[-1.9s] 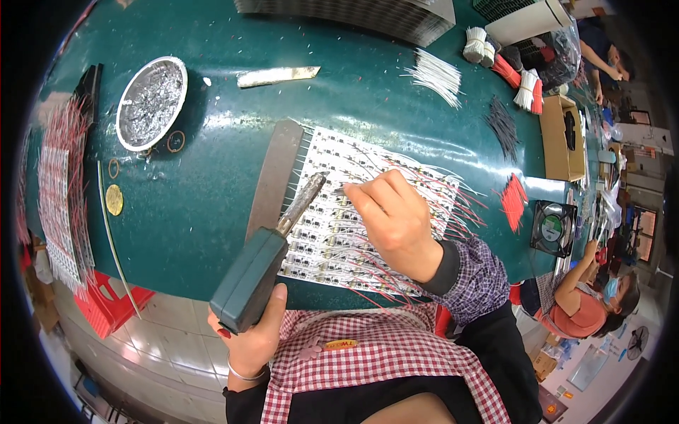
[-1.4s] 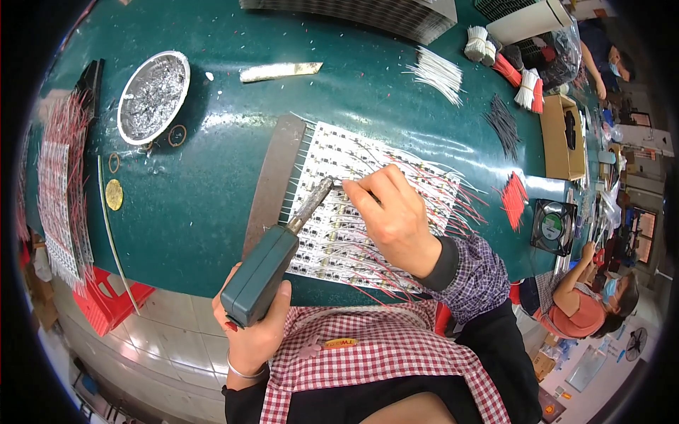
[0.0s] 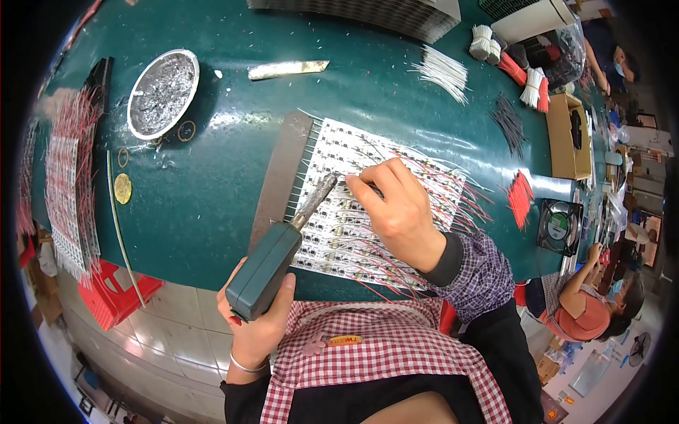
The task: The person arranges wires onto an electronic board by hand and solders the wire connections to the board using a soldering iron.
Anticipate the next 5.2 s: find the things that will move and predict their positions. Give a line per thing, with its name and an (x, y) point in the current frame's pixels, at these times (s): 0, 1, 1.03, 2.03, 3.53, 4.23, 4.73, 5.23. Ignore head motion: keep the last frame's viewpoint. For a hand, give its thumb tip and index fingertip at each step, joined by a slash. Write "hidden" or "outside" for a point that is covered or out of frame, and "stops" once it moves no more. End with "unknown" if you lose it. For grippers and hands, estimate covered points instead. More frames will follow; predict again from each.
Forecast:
dark green soldering gun: (266, 264) (249, 278) (250, 278) (253, 284) (252, 296) (262, 298) (250, 307) (258, 308)
small bunch of black wires: (346, 180) (345, 192) (344, 192) (346, 193) (344, 209) (337, 216) (338, 223) (333, 227)
left hand: (288, 277)/(275, 266) (277, 289)/(259, 272) (278, 290)/(260, 274) (280, 298)/(262, 275) (277, 308)/(260, 285) (281, 310)/(271, 300) (276, 320)/(258, 299) (277, 316)/(267, 304)
right hand: (365, 200)/(356, 180) (369, 205)/(354, 189) (369, 206)/(353, 191) (366, 212)/(356, 192) (362, 222)/(351, 210) (359, 227)/(345, 217) (358, 233)/(345, 226) (352, 235)/(342, 230)

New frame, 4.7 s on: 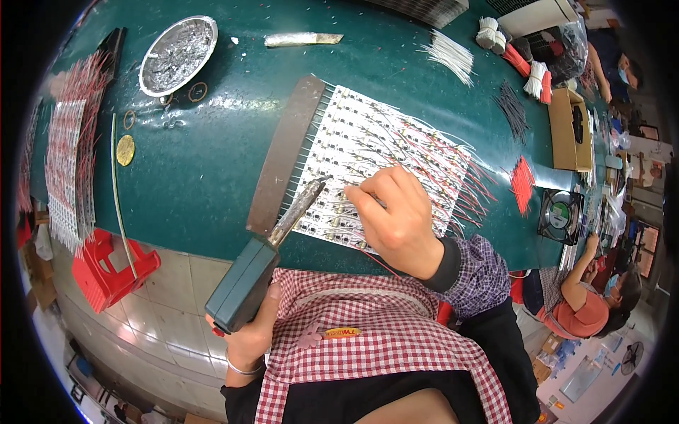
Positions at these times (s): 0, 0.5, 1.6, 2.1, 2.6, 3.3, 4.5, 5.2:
dark green soldering gun: (246, 278) (255, 279) (213, 254) (209, 245) (212, 235) (216, 268) (238, 284) (256, 287)
small bunch of black wires: hidden hidden hidden hidden hidden (477, 96) (338, 212) (335, 207)
left hand: (274, 293)/(255, 270) (275, 289)/(265, 274) (240, 265)/(221, 246) (244, 258)/(238, 253) (240, 258)/(238, 258) (247, 281)/(229, 263) (266, 296)/(246, 276) (277, 298)/(264, 285)
right hand: (364, 202)/(352, 192) (358, 205)/(348, 196) (499, 113)/(501, 112) (495, 109)/(497, 105) (503, 114)/(509, 103) (482, 117)/(482, 112) (364, 221)/(348, 213) (358, 225)/(343, 208)

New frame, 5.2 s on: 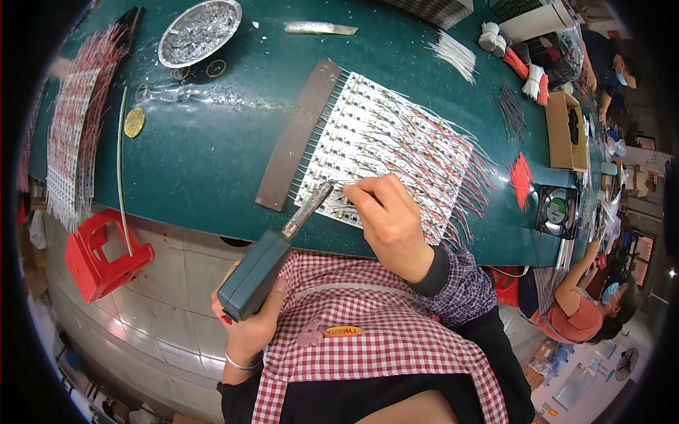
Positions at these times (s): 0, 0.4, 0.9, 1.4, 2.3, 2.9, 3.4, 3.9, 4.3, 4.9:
dark green soldering gun: (258, 268) (261, 268) (249, 275) (252, 280) (248, 283) (238, 283) (248, 288) (255, 285) (232, 284) (229, 251)
small bunch of black wires: (343, 189) (342, 189) (346, 192) (342, 200) (339, 200) (370, 230) (332, 209) (330, 208) (333, 208) hidden
left hand: (279, 280)/(266, 267) (280, 281)/(271, 270) (273, 286)/(260, 272) (273, 292)/(261, 277) (270, 295)/(258, 281) (264, 295)/(250, 282) (269, 301)/(255, 287) (273, 299)/(262, 288) (260, 298)/(243, 280) (261, 267)/(242, 245)
right hand: (365, 207)/(352, 189) (363, 202)/(350, 188) (363, 202)/(352, 188) (360, 212)/(347, 200) (360, 212)/(346, 199) (392, 246)/(385, 232) (354, 219)/(342, 209) (353, 217)/(341, 208) (353, 218)/(343, 208) (510, 130)/(511, 125)

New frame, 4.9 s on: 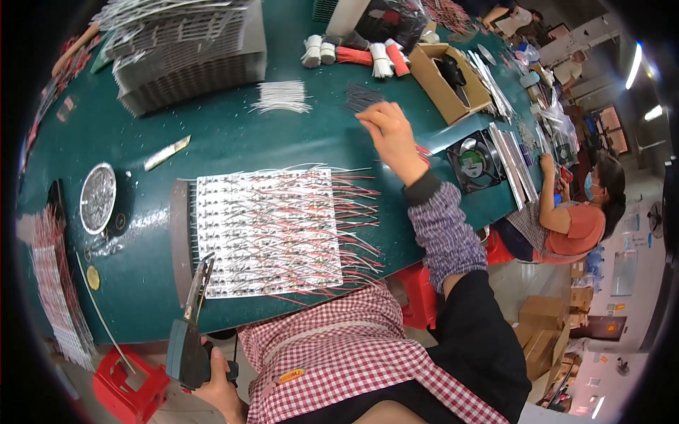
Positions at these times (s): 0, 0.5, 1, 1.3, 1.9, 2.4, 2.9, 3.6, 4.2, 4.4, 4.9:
dark green soldering gun: (187, 346) (175, 330) (177, 323) (174, 317) (172, 315) (171, 326) (156, 319) (187, 236) (187, 229) (184, 227) (163, 248)
small bunch of red wires: hidden hidden hidden (404, 155) (416, 148) (372, 160) (384, 148) (236, 219) (236, 238) (232, 235) (286, 145)
left hand: (214, 349)/(195, 338) (201, 331)/(181, 321) (205, 328)/(204, 330) (200, 323)/(204, 335) (201, 322)/(194, 319) (198, 330)/(179, 320) (184, 320)/(162, 307) (232, 248)/(204, 227) (223, 237)/(202, 223) (220, 235)/(200, 221) (195, 258)/(172, 245)
right hand: (369, 124)/(366, 119) (405, 175)/(408, 161) (406, 167)/(410, 162) (408, 167)/(407, 161) (432, 161)/(427, 156) (388, 157)/(388, 156) (403, 155)/(390, 145) (264, 247)/(246, 220) (258, 253)/(246, 237) (251, 254)/(236, 239) (299, 146)/(299, 139)

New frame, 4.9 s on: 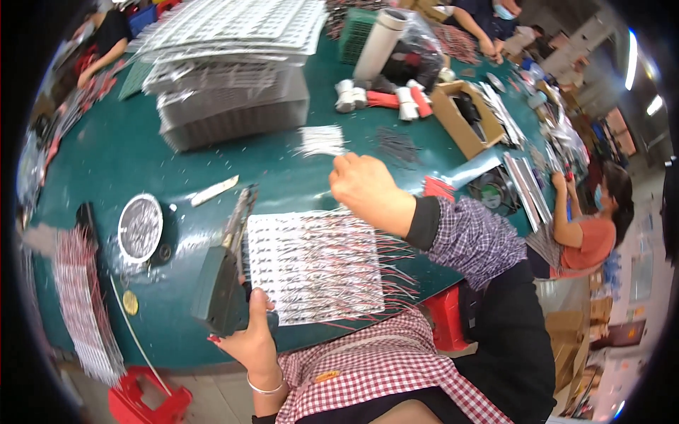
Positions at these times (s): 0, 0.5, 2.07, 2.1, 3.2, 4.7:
dark green soldering gun: (220, 282) (208, 301) (239, 289) (239, 290) (234, 305) (225, 318)
small bunch of red wires: (331, 189) (305, 200) (278, 227) (278, 227) (278, 237) (279, 246)
left hand: (252, 292)/(229, 279) (242, 309)/(218, 296) (255, 299)/(244, 296) (256, 299)/(244, 295) (257, 318)/(235, 304) (251, 329)/(225, 312)
right hand: (343, 189)/(343, 184) (317, 199)/(315, 199) (296, 237)/(283, 223) (296, 237)/(283, 223) (301, 243)/(282, 234) (296, 254)/(283, 243)

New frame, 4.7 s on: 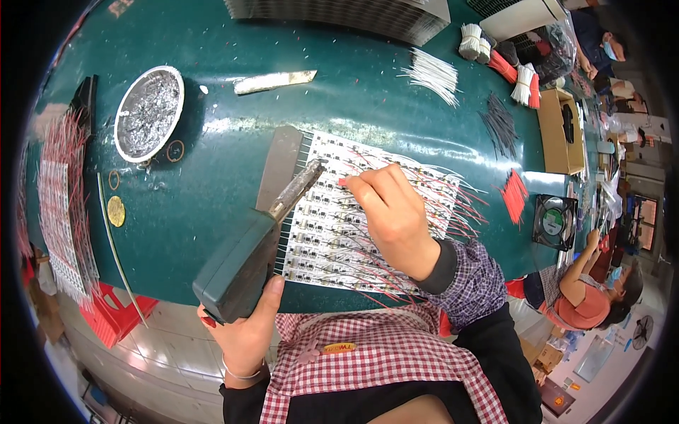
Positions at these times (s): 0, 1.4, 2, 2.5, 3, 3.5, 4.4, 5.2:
dark green soldering gun: (242, 260) (260, 262) (264, 262) (261, 263) (259, 264) (267, 261) (253, 269) (264, 275)
left hand: (273, 283)/(243, 252) (287, 280)/(268, 266) (288, 281)/(270, 269) (280, 277)/(262, 271) (286, 281)/(269, 270) (288, 277)/(274, 267) (281, 284)/(265, 273) (284, 289)/(269, 280)
right hand: (361, 200)/(354, 182) (362, 201)/(353, 182) (363, 199)/(352, 182) (362, 197)/(351, 182) (368, 197)/(353, 183) (368, 197)/(352, 181) (370, 201)/(355, 186) (357, 213)/(349, 194)

